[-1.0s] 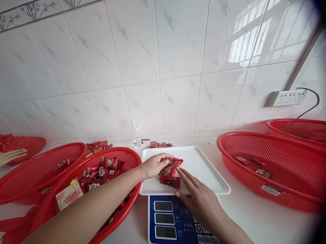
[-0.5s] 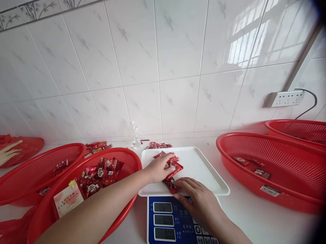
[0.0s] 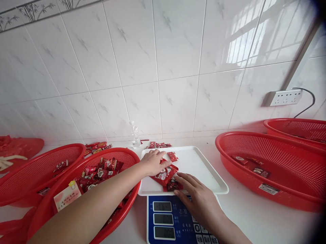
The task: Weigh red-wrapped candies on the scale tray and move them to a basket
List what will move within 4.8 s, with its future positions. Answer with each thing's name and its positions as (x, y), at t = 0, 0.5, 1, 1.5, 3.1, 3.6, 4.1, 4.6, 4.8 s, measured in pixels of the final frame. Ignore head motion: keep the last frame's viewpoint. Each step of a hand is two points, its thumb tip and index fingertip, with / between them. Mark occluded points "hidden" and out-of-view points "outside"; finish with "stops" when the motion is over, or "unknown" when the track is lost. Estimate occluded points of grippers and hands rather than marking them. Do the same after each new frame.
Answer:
left hand: (173, 163)/(167, 154) (174, 157)/(171, 163) (161, 164)/(160, 158) (177, 188)/(175, 161) unknown

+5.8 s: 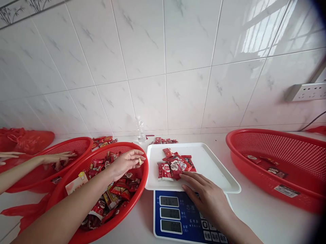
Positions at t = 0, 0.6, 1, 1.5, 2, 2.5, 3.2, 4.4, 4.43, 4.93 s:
bunch of red-wrapped candies: (175, 165) (175, 165) (175, 165) (178, 165) (181, 162) (171, 142) hidden hidden hidden hidden
red candy packet with white logo: hidden hidden hidden hidden hidden (162, 171) (171, 173) (91, 139) (89, 140) hidden
left hand: (142, 161)/(143, 155) (141, 166)/(142, 159) (142, 164)/(138, 167) (179, 181)/(175, 154) (188, 172)/(182, 160) (174, 148)/(174, 144) (166, 182)/(176, 170) (92, 143)/(100, 134) (87, 144)/(96, 134) (116, 156)/(118, 149)
right hand: (186, 183)/(179, 176) (186, 183)/(179, 176) (185, 183)/(179, 176) (188, 180)/(183, 169) (191, 178)/(188, 164) (191, 179)/(188, 164) (192, 178)/(189, 162) (199, 174)/(197, 161) stops

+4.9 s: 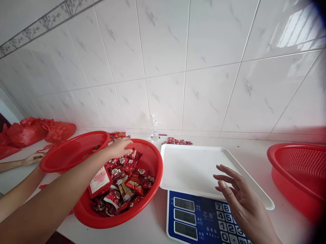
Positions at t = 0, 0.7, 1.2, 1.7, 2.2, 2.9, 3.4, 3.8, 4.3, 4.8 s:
handful of red-wrapped candies: hidden (148, 180) (148, 164) (187, 171) (192, 173) stops
small orange-red candy packet: hidden hidden hidden hidden hidden hidden hidden (146, 164) (175, 157) (175, 158)
left hand: (131, 151)/(133, 144) (148, 196)/(154, 184) (151, 162)/(150, 161) (181, 152)/(180, 150) (149, 179)/(149, 172) (138, 182)/(137, 180) (150, 185)/(149, 176) (147, 172)/(148, 170) (176, 159)/(174, 152) (150, 166)/(151, 160)
right hand: (220, 181)/(218, 167) (218, 181)/(216, 167) (217, 181)/(215, 168) (218, 181)/(215, 168) (218, 180)/(214, 168) (216, 182)/(213, 169) (215, 182)/(211, 170) (215, 182)/(211, 170) (215, 182)/(211, 170) (199, 195)/(193, 177)

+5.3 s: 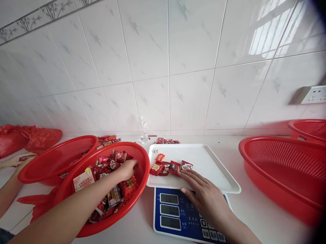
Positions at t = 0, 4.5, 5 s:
handful of red-wrapped candies: (173, 168) (261, 147) (267, 177)
right hand: (182, 187)/(178, 173) (249, 144)/(254, 145) (187, 177)/(185, 167)

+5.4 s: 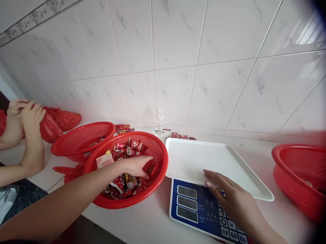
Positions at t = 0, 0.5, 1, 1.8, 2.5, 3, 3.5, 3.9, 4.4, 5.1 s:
handful of red candy packets: hidden hidden (141, 152) (195, 159) (196, 164) (200, 163) (200, 163) (200, 163) (200, 163) (200, 167)
red and yellow snack packet: hidden (147, 157) (147, 157) hidden hidden (151, 161) (180, 140) (201, 158) (197, 157) (194, 160)
left hand: (149, 179)/(156, 163) (140, 162)/(142, 151) (141, 162)/(145, 157) (191, 140)/(186, 139) (194, 153)/(195, 150) (148, 164)/(149, 154) (174, 137)/(169, 125) (205, 161)/(200, 147) (201, 154)/(193, 149) (213, 165)/(208, 165)

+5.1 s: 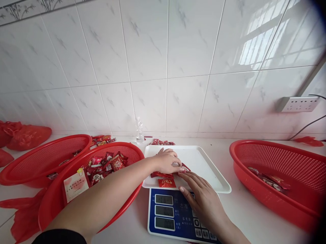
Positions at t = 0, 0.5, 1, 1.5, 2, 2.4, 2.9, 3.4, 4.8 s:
handful of red candy packets: (169, 174) (163, 174) (163, 174) (163, 174) (163, 174) (163, 174) (163, 174) (163, 174) (169, 156)
red and yellow snack packet: (164, 172) (164, 172) (164, 172) (165, 167) (162, 163) (162, 163) (162, 163) (163, 162) hidden
left hand: (184, 169)/(182, 169) (129, 161)/(129, 162) (128, 167)/(128, 170) (165, 163)/(169, 159) (171, 234)/(178, 226) (157, 217)/(162, 219) (157, 218)/(162, 218) unknown
right hand: (180, 186)/(177, 174) (180, 187)/(179, 175) (180, 187)/(179, 174) (180, 185)/(178, 174) (180, 187)/(178, 175) (175, 185)/(172, 175) (165, 182)/(157, 179) (169, 182)/(158, 167) (181, 164)/(173, 158)

